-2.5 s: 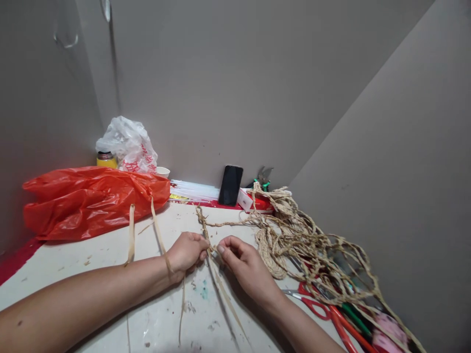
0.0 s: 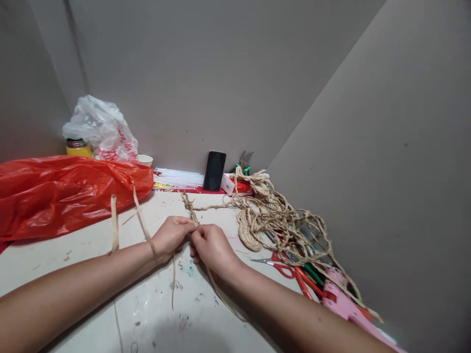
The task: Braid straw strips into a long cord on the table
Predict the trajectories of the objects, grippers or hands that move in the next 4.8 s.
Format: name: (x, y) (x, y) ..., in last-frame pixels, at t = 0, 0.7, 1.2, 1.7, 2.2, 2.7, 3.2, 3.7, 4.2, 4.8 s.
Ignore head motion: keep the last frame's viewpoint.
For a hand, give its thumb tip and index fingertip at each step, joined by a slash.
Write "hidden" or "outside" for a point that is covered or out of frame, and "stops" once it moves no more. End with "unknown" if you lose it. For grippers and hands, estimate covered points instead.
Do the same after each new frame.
left hand: (198, 229)/(196, 236) (197, 227)/(194, 226) (198, 225)/(192, 224) (196, 227)/(198, 228) (199, 237)/(202, 231) (189, 221)/(192, 222) (201, 231)/(195, 237) (200, 230)/(196, 238) (201, 232)/(191, 238) (201, 233)/(189, 237)
right hand: (191, 235)/(190, 245) (193, 224)/(194, 235) (194, 225)/(195, 236) (196, 227)/(203, 237) (195, 225)/(207, 239) (197, 227)/(201, 234) (197, 228)/(202, 236) (198, 233)/(200, 241) (207, 234)/(207, 244) (195, 250)/(197, 261)

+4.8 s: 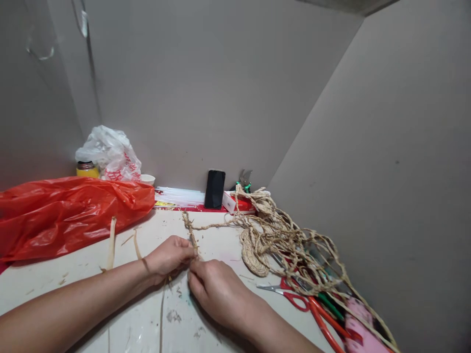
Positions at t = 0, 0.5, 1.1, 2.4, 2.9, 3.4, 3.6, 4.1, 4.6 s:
narrow straw strip: (139, 252) (139, 252) (139, 252) (139, 252) (139, 279) (117, 277) (130, 310) (141, 309) (129, 332)
left hand: (200, 254)/(188, 258) (203, 253)/(195, 262) (201, 263)/(202, 273) unknown
right hand: (194, 273)/(197, 287) (195, 247)/(200, 265) (195, 256)/(208, 265) (202, 253)/(207, 259) stops

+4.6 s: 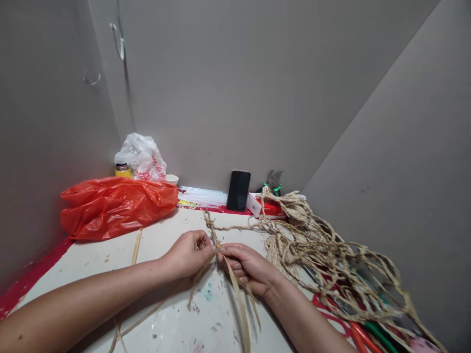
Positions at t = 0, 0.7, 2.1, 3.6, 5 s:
left hand: (215, 250)/(210, 255) (216, 259)/(217, 252) (196, 278)/(193, 282) (209, 268)/(204, 279) (208, 253)/(207, 256)
right hand: (219, 252)/(223, 259) (214, 248)/(223, 263) (217, 256)/(222, 268) stops

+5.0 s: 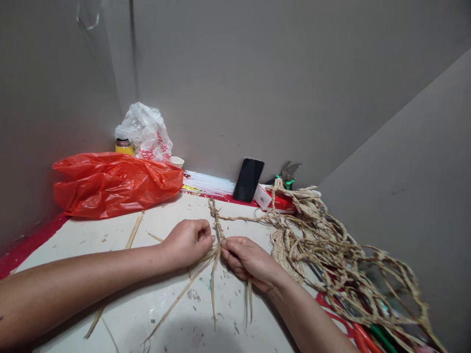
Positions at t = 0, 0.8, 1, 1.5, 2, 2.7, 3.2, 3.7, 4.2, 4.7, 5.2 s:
left hand: (212, 241)/(210, 245) (219, 247)/(219, 252) (219, 247)/(215, 251) (225, 245)/(223, 252) (221, 263)/(226, 258) (224, 249)/(218, 254) (225, 246)/(220, 253) (220, 238)/(217, 249) (223, 243)/(217, 249) (217, 244)/(213, 253) (223, 243)/(214, 247)
right hand: (220, 242)/(229, 258) (219, 237)/(227, 255) (217, 238)/(226, 255) (217, 235)/(224, 256) (215, 243)/(227, 256) (216, 243)/(224, 258) (220, 241)/(222, 253) (219, 241)/(223, 253) (218, 246)/(224, 259) (219, 254)/(221, 272) (219, 249)/(230, 273)

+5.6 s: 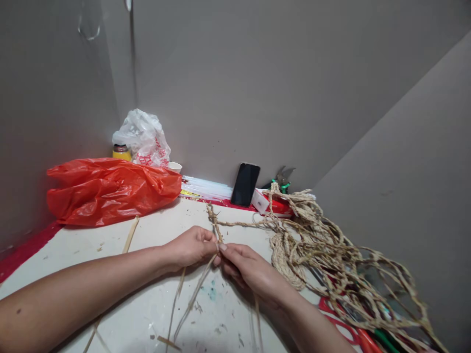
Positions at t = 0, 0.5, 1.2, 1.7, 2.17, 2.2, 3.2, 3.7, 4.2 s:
long wide straw strip: (127, 245) (127, 245) (127, 245) (127, 245) (110, 286) (111, 285) (198, 302) (201, 301) (203, 306)
left hand: (229, 249)/(217, 259) (215, 255)/(218, 265) (215, 243)/(217, 248) (207, 239)/(202, 246) (140, 216)/(131, 219) (138, 219)/(130, 222) (221, 255)/(211, 250) (213, 254)/(207, 255) (218, 258)/(210, 258)
right hand: (217, 243)/(222, 267) (218, 247)/(222, 264) (218, 250)/(219, 259) (219, 252)/(222, 262) (217, 252)/(221, 263) (217, 252)/(221, 263) (219, 250)/(222, 261) (218, 248)/(221, 261) (216, 247)/(216, 261)

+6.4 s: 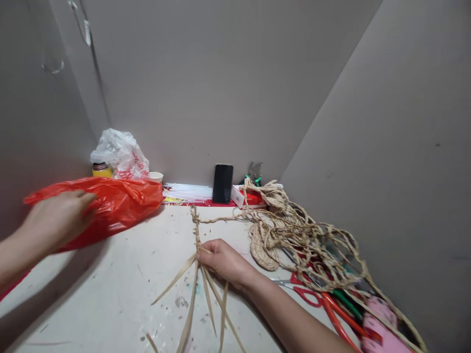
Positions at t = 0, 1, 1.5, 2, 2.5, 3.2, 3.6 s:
long wide straw strip: (191, 309) (135, 322) (158, 314) (152, 301) (149, 298) (151, 290) (178, 305)
right hand: (196, 257)/(207, 263) (194, 244)/(202, 262) (196, 245)/(198, 262) stops

